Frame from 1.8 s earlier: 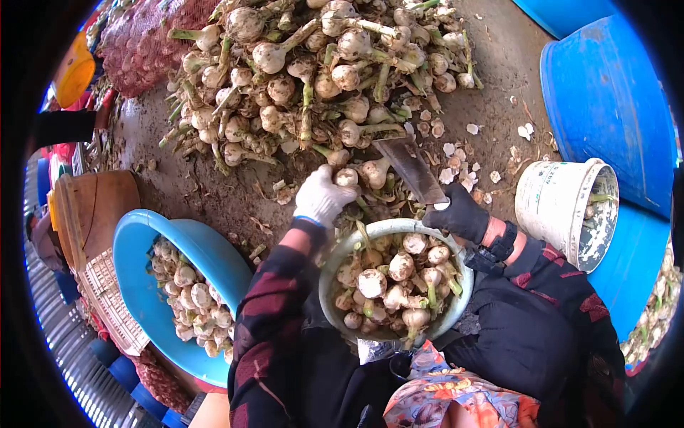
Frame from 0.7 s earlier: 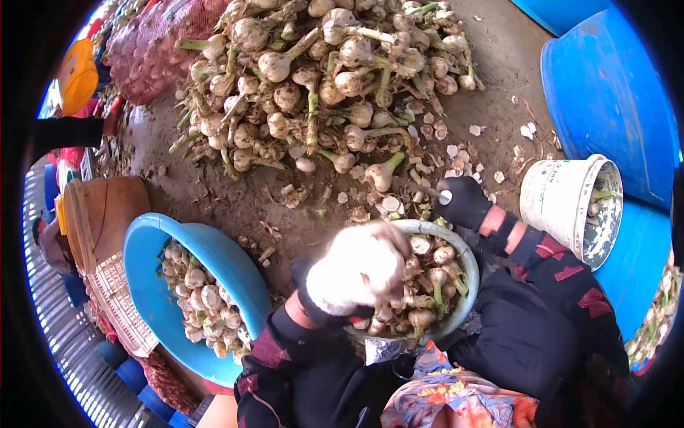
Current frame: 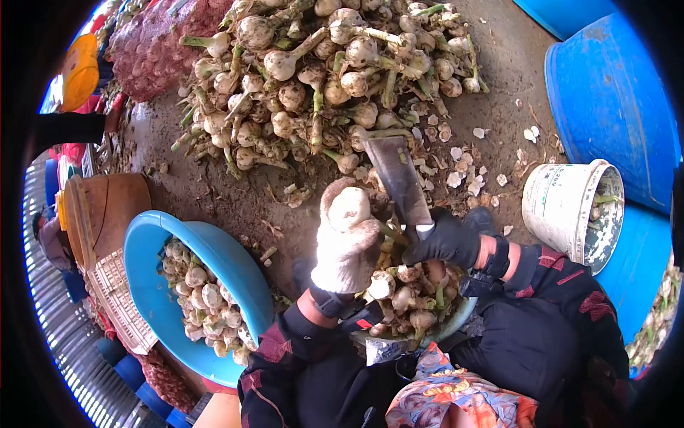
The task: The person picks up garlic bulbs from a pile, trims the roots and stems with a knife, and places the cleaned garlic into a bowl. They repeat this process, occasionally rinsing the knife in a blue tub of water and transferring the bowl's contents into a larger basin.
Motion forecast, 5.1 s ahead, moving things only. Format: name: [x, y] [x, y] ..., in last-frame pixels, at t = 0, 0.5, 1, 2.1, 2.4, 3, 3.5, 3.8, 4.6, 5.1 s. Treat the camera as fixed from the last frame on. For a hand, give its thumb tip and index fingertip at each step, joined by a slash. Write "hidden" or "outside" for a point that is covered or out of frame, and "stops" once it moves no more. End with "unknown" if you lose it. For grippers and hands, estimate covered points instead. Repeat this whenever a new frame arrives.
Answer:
steel cleaver: [401, 184] [418, 141] [408, 190] [401, 169] [416, 141] [629, 149] [648, 194] [553, 147] [371, 272] [402, 173]
garlic bulb with long thin stem: [349, 209] [380, 248] [399, 316] hidden hidden hidden hidden hidden hidden hidden
garlic bulb with green stem: [347, 163] [347, 163] [347, 163] [388, 219] [408, 245] [560, 175] hidden hidden hidden hidden
large garlic bulb with thick green stem: [383, 177] [383, 177] [383, 177] [383, 177] [383, 177] [383, 177] [389, 183] [388, 187] [366, 230] [377, 249]
left hand: [367, 221]/[351, 182] [397, 244]/[401, 236] [396, 275]/[397, 240] [412, 252]/[398, 205] [421, 274]/[414, 230] [373, 193]/[369, 162] [374, 186]/[393, 172] [389, 200]/[382, 168] [375, 237]/[377, 220] [391, 282]/[395, 255]
right hand: [408, 253]/[412, 238] [431, 206]/[437, 193] [432, 232]/[434, 220] [415, 232]/[425, 209] [414, 222]/[416, 208] [594, 191]/[588, 183] [621, 216]/[622, 211] [539, 204]/[542, 191] [416, 251]/[412, 236] [423, 218]/[433, 210]

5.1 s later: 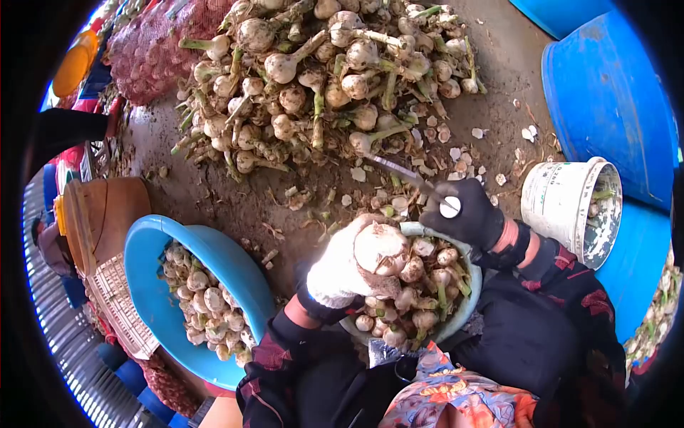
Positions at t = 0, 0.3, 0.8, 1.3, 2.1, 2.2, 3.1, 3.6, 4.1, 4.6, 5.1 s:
steel cleaver: [404, 174] [379, 219] [413, 159] [435, 194] [459, 186] [461, 164] [118, 318] hidden [427, 170] [433, 204] [440, 172]
pale green plastic bowl: [408, 286] [408, 286] [408, 286] [408, 286] [393, 286] [381, 280] [121, 337] [88, 357] [386, 285] [390, 278] [397, 275]
large garlic bulb with thick green stem: [381, 249] [397, 247] [388, 233] [377, 274] [316, 251] [285, 240] [285, 240] [285, 240] [285, 240] [274, 178] [436, 269]
left hand: [395, 282]/[399, 255] [412, 275]/[414, 237] [387, 226]/[388, 198] [394, 286]/[402, 258] [327, 278]/[332, 275] [313, 273]/[318, 269] [144, 376]/[140, 379] [125, 380]/[113, 380] [325, 286]/[317, 267] [292, 175]/[272, 171] [292, 142]/[294, 146]
right hand: [425, 218]/[435, 211] [413, 255]/[415, 224] [413, 219]/[416, 214] [441, 217]/[447, 208] [461, 235]/[463, 222] [465, 221]/[468, 207] [126, 315]/[122, 309] unknown

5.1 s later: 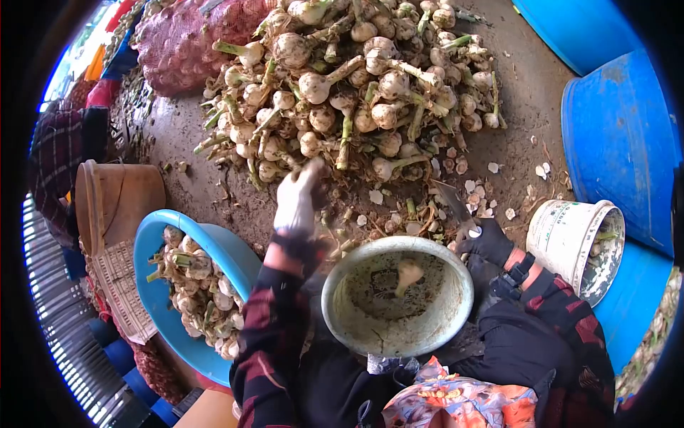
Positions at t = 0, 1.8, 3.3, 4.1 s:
steel cleaver: [454, 205] [437, 210] [432, 185] [383, 257]
small garlic bulb: [311, 144] [391, 277] [393, 321] [393, 321]
dirty garlic bulb with long stalk: [343, 102] [343, 102] [342, 110] [373, 216]
left hand: [319, 164]/[320, 166] [407, 306]/[412, 281] [362, 141]/[335, 111] [397, 231]/[378, 198]
right hand: [457, 250]/[460, 241] [442, 224]/[445, 217] [436, 238]/[443, 229] [428, 251]/[430, 237]

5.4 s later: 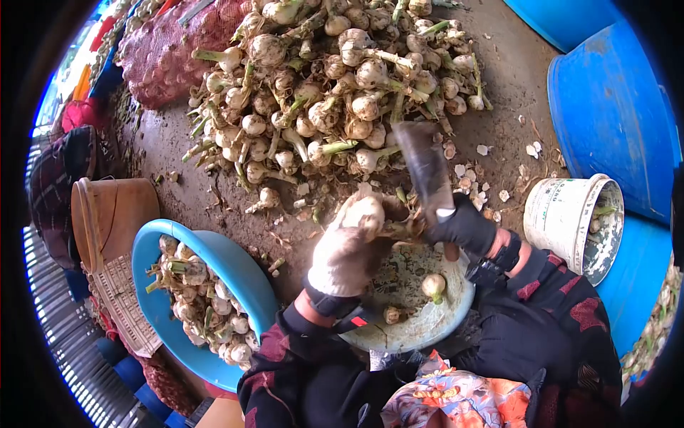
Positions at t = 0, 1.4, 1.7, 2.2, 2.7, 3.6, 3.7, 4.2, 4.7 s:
steel cleaver: [425, 169] [382, 196] [392, 189] [363, 251] [382, 244] [437, 148] [395, 213] [413, 178] [379, 226]
dirty garlic bulb with long stalk: [363, 217] [362, 293] stops
garlic bulb with pale stem: [268, 198] [268, 198] [274, 197] [361, 216] [372, 226] [363, 228] [352, 230] [402, 253] [443, 272]
round garlic bulb with yellow-green stem: [318, 152] [318, 152] [318, 152] [318, 152] [318, 152] [318, 152] [318, 152] [320, 149] [341, 193]
left hand: [351, 219]/[383, 204] [311, 214]/[285, 189] [286, 198]/[268, 193] [369, 218]/[351, 194] [389, 255]/[390, 231] [374, 223]/[371, 210] [371, 230]/[368, 209] [329, 138]/[330, 140] [361, 205]/[350, 176]
right hand: [421, 238]/[421, 222] [404, 246]/[405, 232] [409, 236]/[409, 224] [408, 234]/[410, 219] [413, 223]/[414, 213] [421, 220]/[427, 214] [416, 243]/[419, 233] [423, 225]/[428, 216] [419, 223]/[425, 211]

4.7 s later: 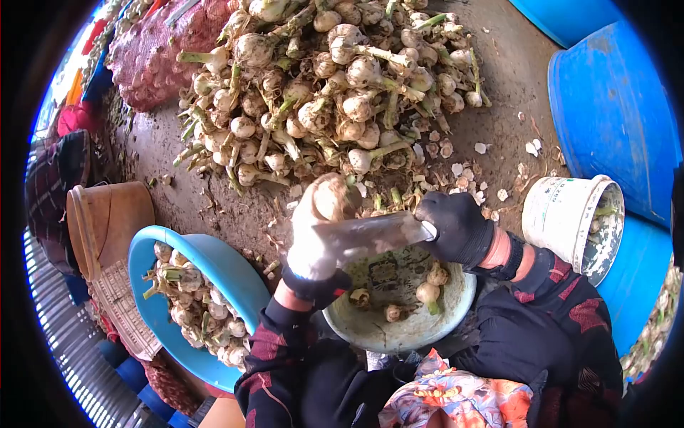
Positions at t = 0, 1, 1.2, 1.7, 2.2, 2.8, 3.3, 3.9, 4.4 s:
steel cleaver: [372, 235] [409, 184] [363, 211] [370, 187] [400, 145] [372, 255] [419, 170] [386, 189] [400, 186]
round garlic bulb with yellow-green stem: [332, 199] [371, 243] [385, 246] [386, 233] [354, 203] [369, 227] [360, 216] [351, 238] [396, 283]
left hand: [352, 214]/[341, 183] [397, 280]/[383, 222] [412, 265]/[388, 218] [400, 249]/[377, 215] [376, 215]/[371, 192] [380, 254]/[389, 233] [353, 225]/[370, 186] [357, 227]/[350, 213] [291, 173]/[275, 152]
right hand: [413, 232]/[419, 219] [415, 242]/[426, 224] [398, 280]/[409, 232] [384, 255]/[396, 224] [410, 183]/[430, 169] [414, 242]/[416, 225] [413, 232]/[420, 214] [407, 240]/[414, 233] [411, 237]/[416, 229]

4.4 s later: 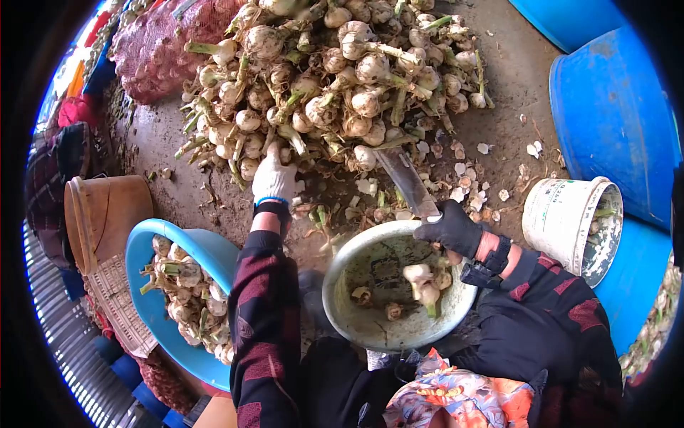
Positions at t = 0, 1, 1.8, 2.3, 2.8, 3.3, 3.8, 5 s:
steel cleaver: [406, 182] [436, 167] [355, 260] [380, 259] [429, 158] [427, 142] [394, 188] [373, 256]
garlic bulb with long pale green stem: [281, 155] [274, 162] [354, 226] [367, 234] [359, 221] [375, 264] [375, 285] [408, 298]
white garlic bulb: hidden hidden [285, 170] [285, 170] [285, 170] [285, 170] [285, 170] [368, 227]
left hand: [296, 167]/[280, 146] [284, 155]/[279, 163] [362, 237]/[353, 200] [391, 273]/[391, 243] [369, 244]/[376, 196] [375, 247]/[367, 239] [375, 271]/[369, 242] [376, 245]/[371, 203]
right hand: [416, 233]/[421, 226] [430, 212]/[428, 215] [410, 249]/[411, 234] [410, 251]/[410, 237] [429, 207]/[439, 201] [424, 215]/[428, 202] [415, 239]/[418, 229] [417, 245]/[414, 229]

